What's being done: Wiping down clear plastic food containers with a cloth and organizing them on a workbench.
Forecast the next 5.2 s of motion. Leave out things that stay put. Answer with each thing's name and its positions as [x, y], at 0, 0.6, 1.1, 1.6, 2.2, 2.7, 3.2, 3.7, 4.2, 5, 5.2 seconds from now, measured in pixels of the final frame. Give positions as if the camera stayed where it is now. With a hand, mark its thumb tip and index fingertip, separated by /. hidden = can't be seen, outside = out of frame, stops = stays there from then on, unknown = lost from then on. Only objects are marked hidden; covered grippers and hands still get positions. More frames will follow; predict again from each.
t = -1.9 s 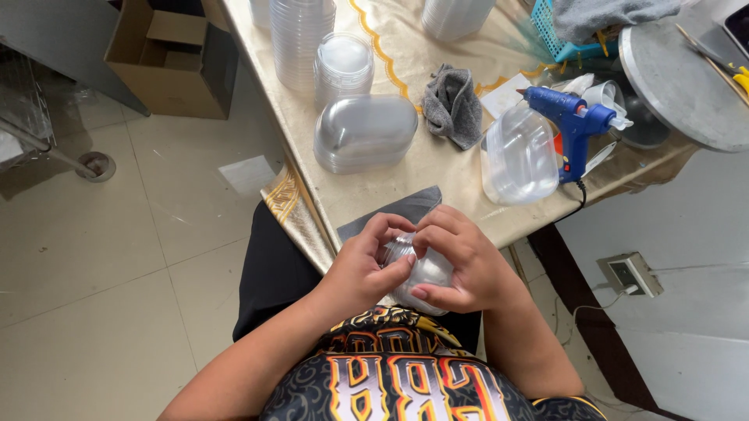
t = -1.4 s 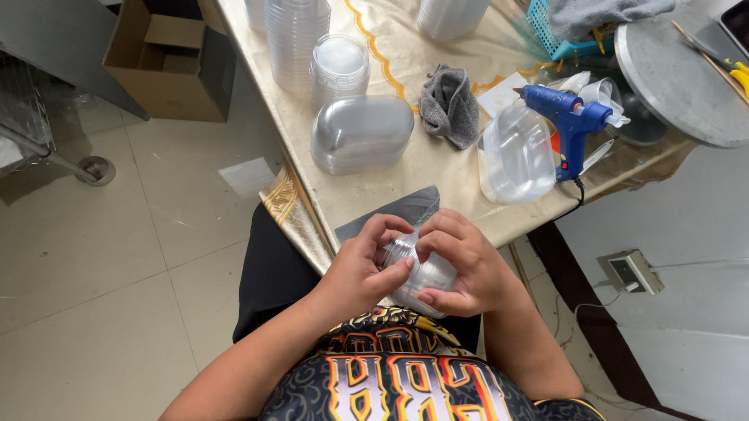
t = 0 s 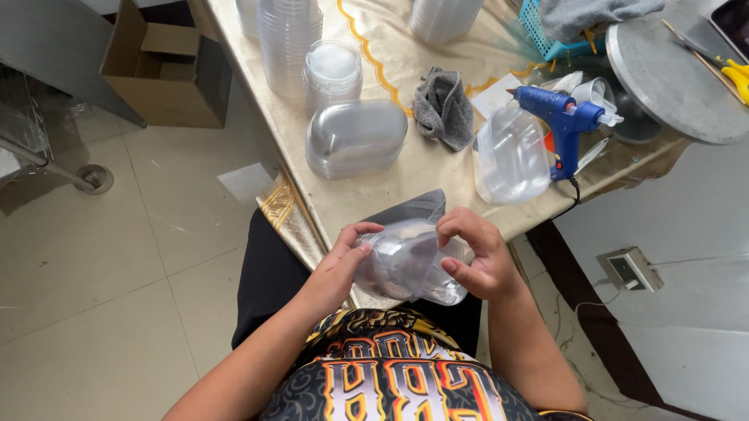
stack of clear oval plastic containers: [400, 257] [401, 255] [400, 254] [388, 194] [371, 116] [374, 114] [369, 118] [363, 118] [364, 121] [354, 123] [358, 121]
left hand: [366, 248]/[381, 231] [369, 248]/[379, 232] [368, 246]/[379, 231] [324, 173]/[339, 152] [320, 98]/[327, 86] [349, 94]/[347, 82] [355, 117]/[334, 84] [357, 111]/[321, 82] [361, 121]/[320, 87] [339, 127]/[307, 99] [344, 130]/[309, 103]
right hand: [442, 266]/[444, 243] [444, 259]/[445, 241] [445, 257]/[446, 239] [462, 250]/[458, 233] [450, 256]/[448, 239] stops

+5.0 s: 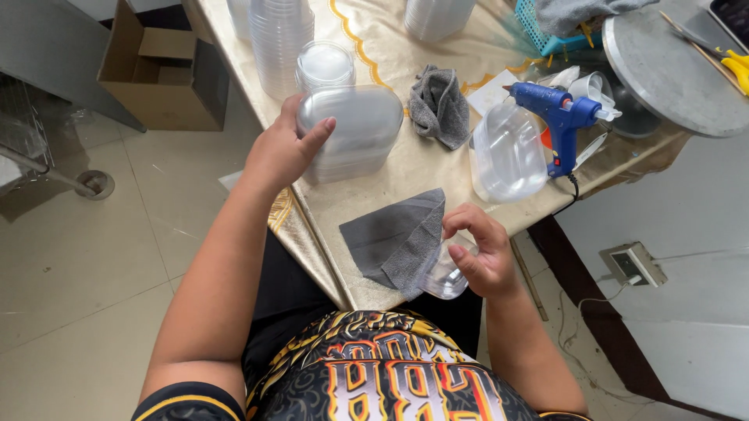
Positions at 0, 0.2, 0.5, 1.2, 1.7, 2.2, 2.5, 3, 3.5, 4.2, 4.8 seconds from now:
clear oval plastic container: [447, 264] [448, 264] [446, 264] [442, 260] [436, 257] [433, 266] [431, 267] [427, 269] [427, 273] [433, 282] [438, 282]
clear oval plastic container: [449, 268] [450, 268] [449, 268] [445, 263] [439, 261] [436, 269] [435, 270] [431, 273] [431, 277] [438, 286] [442, 286]
left hand: [335, 124]/[303, 96] [340, 127]/[305, 100] [342, 125]/[303, 99] [342, 125]/[304, 97] [388, 231]/[390, 221] [409, 257]/[422, 274] [410, 255]/[422, 273] [407, 259]/[418, 278] [410, 262]/[417, 285] [416, 274]/[419, 295] [420, 280]/[418, 293]
right hand: [449, 250]/[449, 235] [450, 249]/[449, 234] [449, 248]/[448, 237] [463, 235]/[448, 232] [459, 232]/[440, 225] [458, 245]/[442, 242] [459, 245]/[443, 243] [453, 252]/[439, 247] [454, 257]/[442, 254] [440, 281]/[436, 263] [414, 291]/[432, 267]

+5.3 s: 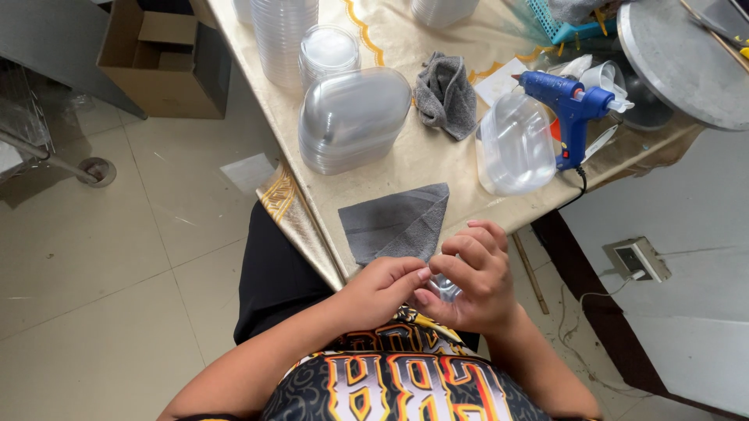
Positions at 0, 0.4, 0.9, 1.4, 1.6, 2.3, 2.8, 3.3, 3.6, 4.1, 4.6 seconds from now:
clear oval plastic container: [442, 281] [443, 282] [440, 283] [336, 83] [354, 93] [357, 102] stops
clear oval plastic container: [446, 284] [446, 285] [449, 286] [456, 263] [455, 256] [424, 240] [399, 235] [383, 226] [375, 215] [379, 224] [393, 246]
thin gray wiping cloth: [398, 225] [398, 225] [398, 225] [398, 225] [398, 225] [398, 225] [398, 225] [398, 225] [398, 225] [421, 194] [394, 218]
left hand: [427, 273]/[434, 291] [427, 272]/[432, 290] [417, 262]/[422, 279] [278, 103]/[297, 108] [284, 93]/[305, 114] [290, 100]/[290, 114] [357, 216]/[351, 212] [387, 279]/[367, 243] [381, 259]/[347, 250] [378, 273]/[355, 229] [398, 285]/[379, 218]
right hand: [413, 290]/[436, 266] [414, 289]/[437, 263] [422, 294]/[448, 266] [452, 282]/[482, 281] [450, 278]/[480, 278] [408, 284]/[429, 282] [396, 289]/[422, 282] [395, 258]/[402, 230] [400, 254]/[422, 197] [429, 220]/[440, 210] [397, 248]/[401, 230]

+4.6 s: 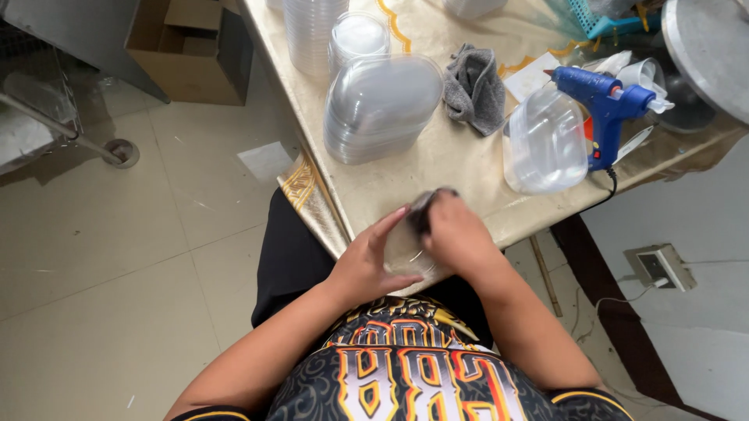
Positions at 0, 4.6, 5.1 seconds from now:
clear oval plastic container: [415, 240] [413, 208] [413, 208]
thin gray wiping cloth: [428, 210] [405, 216] [405, 216]
right hand: [418, 242]/[422, 224] [452, 313]/[447, 258] unknown

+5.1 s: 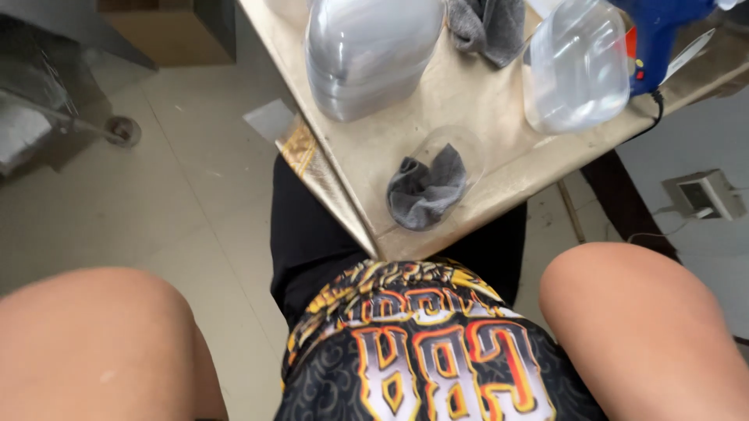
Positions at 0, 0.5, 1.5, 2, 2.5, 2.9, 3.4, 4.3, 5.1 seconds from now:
clear oval plastic container: [434, 179] [434, 179] [423, 183] [417, 181] [414, 181] [402, 188] [389, 219] hidden hidden
thin gray wiping cloth: [425, 189] [425, 189] [436, 139] [405, 154] [410, 175] [440, 190] [401, 194] [381, 196] [393, 234]

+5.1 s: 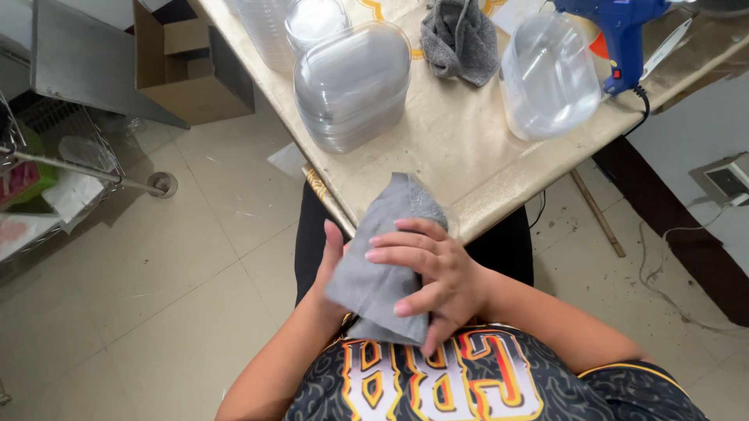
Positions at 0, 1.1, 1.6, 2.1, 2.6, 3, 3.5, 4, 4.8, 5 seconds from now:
clear oval plastic container: hidden [382, 261] [378, 258] [381, 259] [381, 260] [390, 249] [371, 195] [405, 246] [376, 194] [388, 240]
thin gray wiping cloth: [386, 257] [399, 224] [395, 227] [396, 228] [399, 226] [409, 232] [409, 245] [457, 219] [378, 238] [402, 214]
left hand: [322, 222]/[398, 223] [347, 237]/[395, 237] [352, 236]/[391, 227] [360, 237]/[396, 229] [366, 242]/[396, 232] [393, 288]/[416, 239] [426, 306]/[392, 195] [439, 314]/[450, 250] [314, 200]/[379, 176] [348, 225]/[398, 235]
right hand: [419, 354]/[384, 302] [413, 249]/[402, 207] [380, 280]/[366, 247] [384, 281]/[373, 247] [385, 280]/[375, 246] [406, 243]/[401, 211] [404, 270]/[418, 195] [485, 194]/[463, 170] [393, 325]/[381, 266] [430, 268]/[443, 185]

